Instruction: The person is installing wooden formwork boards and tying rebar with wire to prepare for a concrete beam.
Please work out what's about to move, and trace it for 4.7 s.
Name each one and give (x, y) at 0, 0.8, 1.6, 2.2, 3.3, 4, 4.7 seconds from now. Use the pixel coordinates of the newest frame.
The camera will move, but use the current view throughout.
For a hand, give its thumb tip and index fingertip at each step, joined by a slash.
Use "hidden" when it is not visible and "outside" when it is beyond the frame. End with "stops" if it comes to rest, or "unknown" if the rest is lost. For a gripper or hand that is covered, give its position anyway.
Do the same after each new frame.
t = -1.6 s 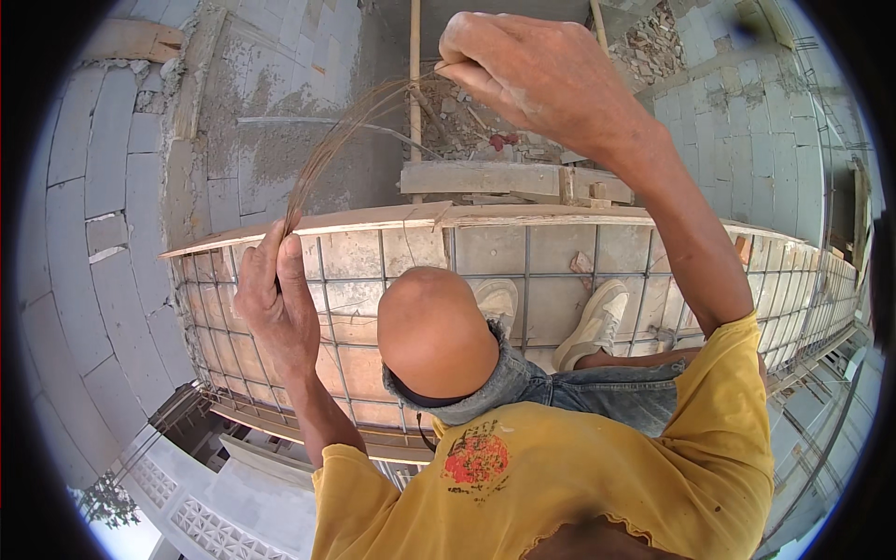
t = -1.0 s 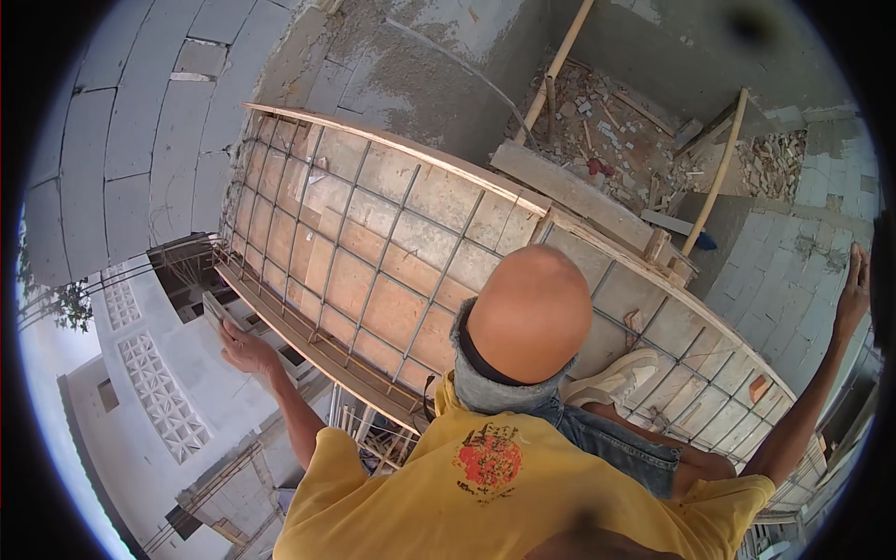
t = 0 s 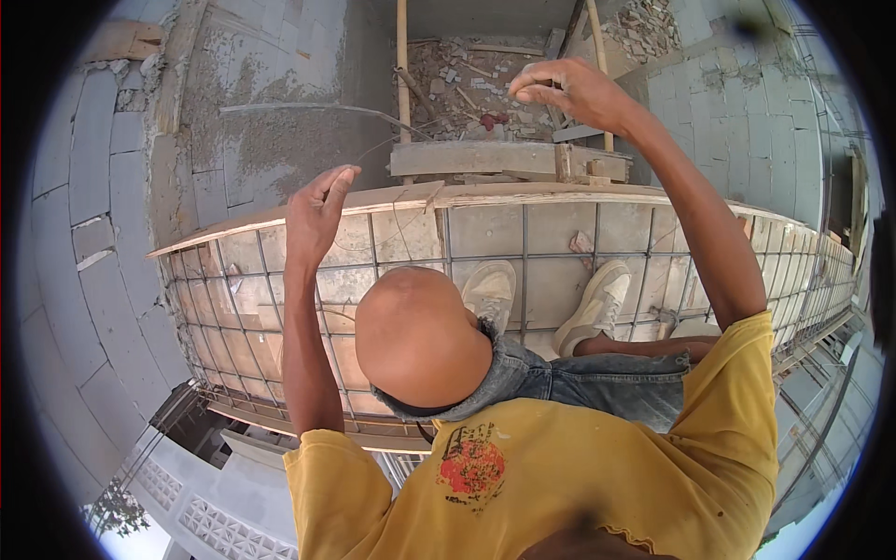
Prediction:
single strand of thin tie wire: (427, 123) (451, 136) (479, 166) (446, 160) (468, 169) (480, 182) (517, 107)
left hand: (352, 174)/(352, 170) (422, 159)/(403, 139) (410, 149)/(411, 144) (382, 88)/(385, 85) (467, 17)/(467, 19) (479, 6)/(475, 1) (469, 88)/(468, 94)
right hand: (518, 97)/(514, 88) (475, 151)/(474, 151) (572, 141)/(569, 141) (497, 163)/(495, 166) (488, 244)/(485, 240) (508, 266)/(503, 265) (629, 203)/(650, 161)

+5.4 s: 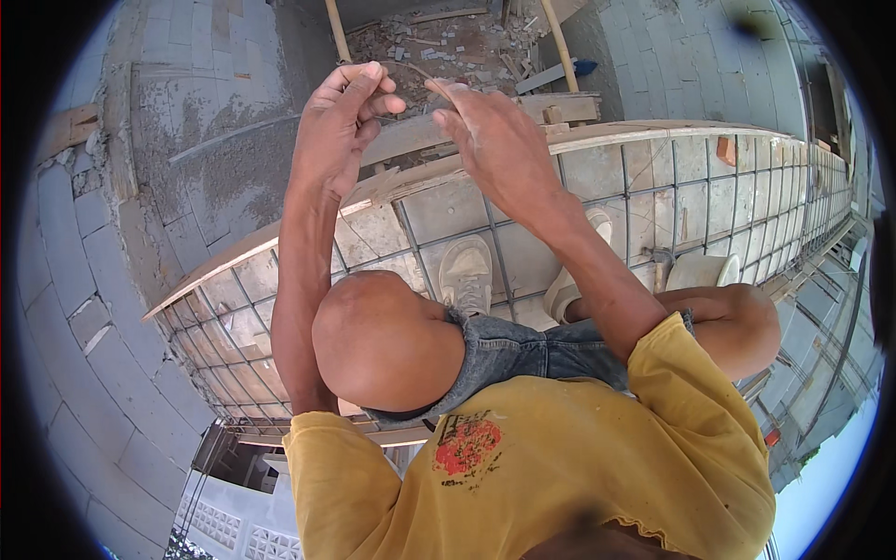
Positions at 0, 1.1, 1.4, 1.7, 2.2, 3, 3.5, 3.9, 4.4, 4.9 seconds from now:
single strand of thin tie wire: (405, 64) (426, 161) (428, 162) (438, 158) (442, 156) (441, 147) (434, 164) (431, 171) (413, 154) (445, 231)
left hand: (374, 70)/(382, 79) (420, 174)/(423, 168) (422, 174)/(423, 169) (429, 170)/(433, 165) (433, 170)/(435, 170) (417, 170)/(418, 174) (411, 174)/(420, 170) (410, 174)/(418, 166) (412, 173)/(416, 164) (433, 212)/(441, 202)
right hand: (436, 129)/(439, 74) (440, 150)/(441, 152) (446, 155)/(447, 156) (455, 159)/(453, 159) (461, 154)/(462, 154) (479, 139)/(478, 142) (465, 154)/(464, 157) (458, 182)/(458, 186) (417, 152)/(408, 147) (507, 263)/(485, 247)

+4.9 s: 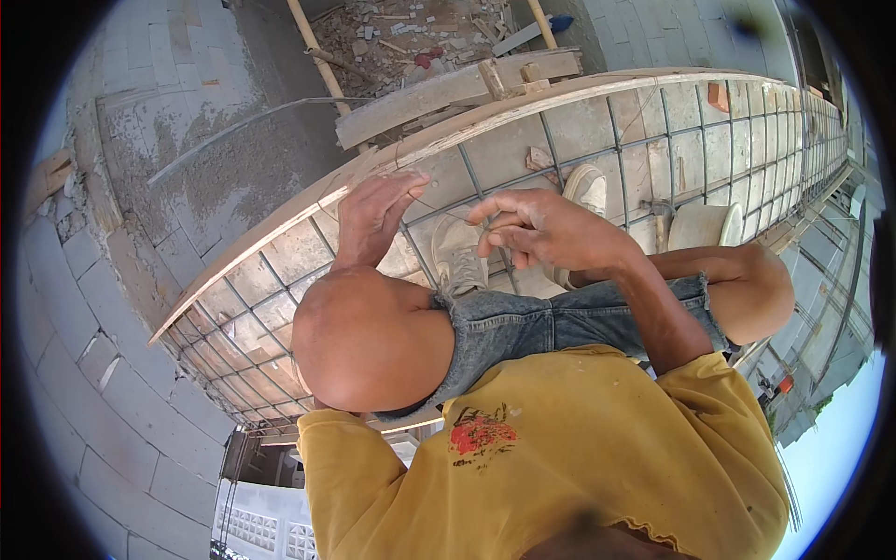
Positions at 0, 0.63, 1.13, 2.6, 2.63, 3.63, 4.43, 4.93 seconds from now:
single strand of thin tie wire: (431, 207) (404, 191) (418, 199) (371, 109) (372, 109) (398, 138) (388, 144) (403, 161)
left hand: (416, 189)/(423, 178) (413, 206)/(412, 192) (420, 206)/(434, 201) (360, 87)/(363, 85) (358, 89)/(360, 86) (396, 148)/(404, 141) (398, 146)/(402, 146) (383, 136)/(389, 130)
right hand: (499, 234)/(474, 219) (431, 207)/(424, 204) (461, 258)/(455, 252) (395, 129)/(397, 124) (394, 129)/(397, 125) (397, 125)/(399, 131) (397, 139)/(393, 136) (432, 216)/(414, 204)

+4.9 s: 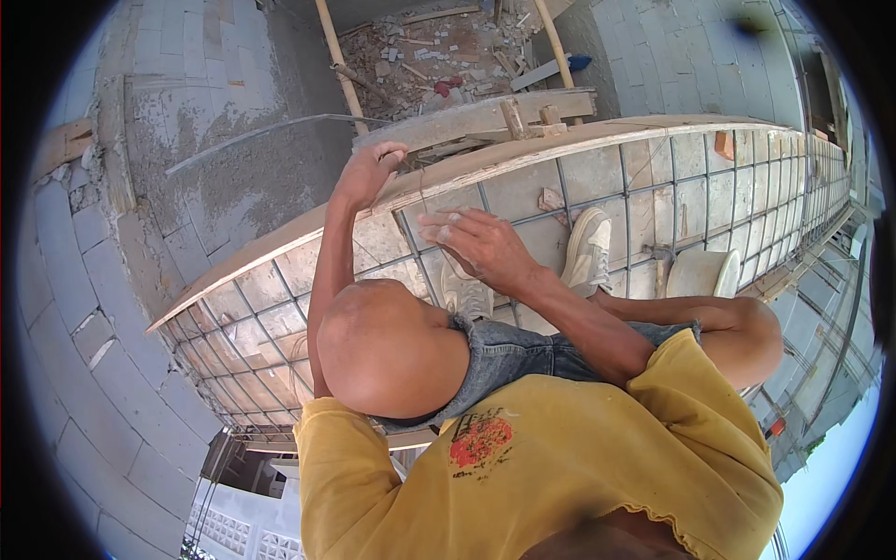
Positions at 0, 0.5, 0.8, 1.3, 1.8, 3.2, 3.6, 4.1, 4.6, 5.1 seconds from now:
single strand of thin tie wire: (421, 189) (430, 210) (420, 211) (418, 249) (424, 243) (423, 135) (435, 99) (395, 120) (259, 310) (381, 95)
left hand: (404, 162)/(409, 156) (431, 227)/(437, 226) (425, 234)/(424, 227) (450, 272)/(456, 275) (409, 245)/(414, 247) (414, 160)/(413, 164) (410, 160)/(410, 164) (311, 117)/(314, 124) (219, 129)/(229, 112) (288, 101)/(309, 72)
right hand: (446, 245)/(431, 232) (462, 270)/(446, 265) (470, 282)/(453, 272) (439, 244)/(434, 230) (447, 249)/(447, 234) (439, 115)/(440, 109) (472, 114)/(472, 107) (512, 127)/(502, 118) (446, 253)/(356, 158) (451, 78)/outside

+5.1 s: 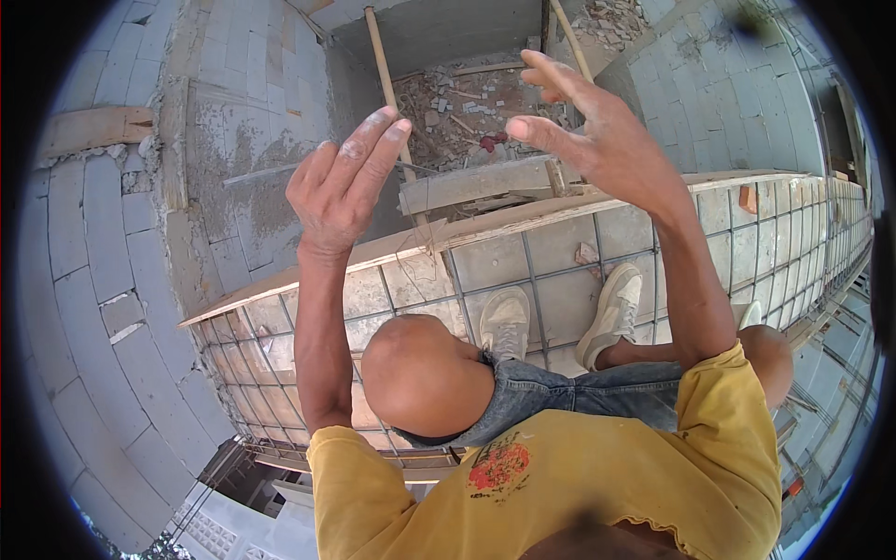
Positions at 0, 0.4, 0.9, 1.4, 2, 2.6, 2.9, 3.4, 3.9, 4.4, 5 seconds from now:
single strand of thin tie wire: (455, 147) (417, 164) (409, 227) (412, 234) (418, 212) (419, 219) stops
left hand: (376, 139)/(399, 118) (338, 174)/(347, 159) (324, 306)/(332, 294) (350, 290)/(361, 294) (355, 224)/(353, 226) (367, 226)/(363, 234) (362, 226)/(356, 223) (360, 233)/(358, 225) stops
right hand: (514, 140)/(539, 65) (503, 157)/(482, 152) (490, 160)/(485, 157) (484, 189)/(482, 186) (491, 199)/(490, 196) (487, 215)/(488, 216) (492, 206)/(494, 204) (476, 219)/(476, 217) (491, 209)/(495, 207) (477, 215)/(476, 214) (490, 213)/(489, 213)

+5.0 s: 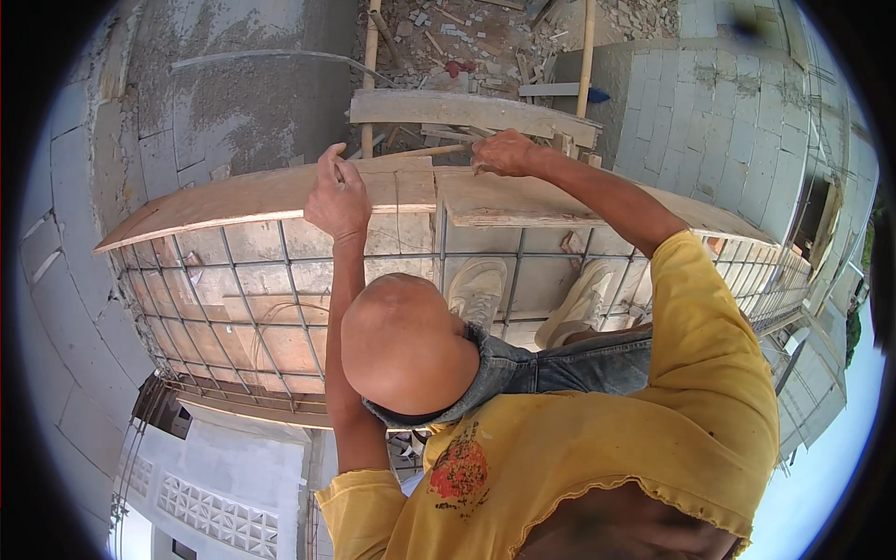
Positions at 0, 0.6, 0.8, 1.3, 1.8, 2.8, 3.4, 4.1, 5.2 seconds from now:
right hand: (484, 168)/(481, 166) (468, 161)/(470, 158) (490, 168)/(493, 168) (495, 169)/(495, 168) (484, 163)/(484, 163) (482, 167)/(485, 163) (491, 174)/(493, 169) (471, 162)/(473, 159) (668, 299)/(673, 290)

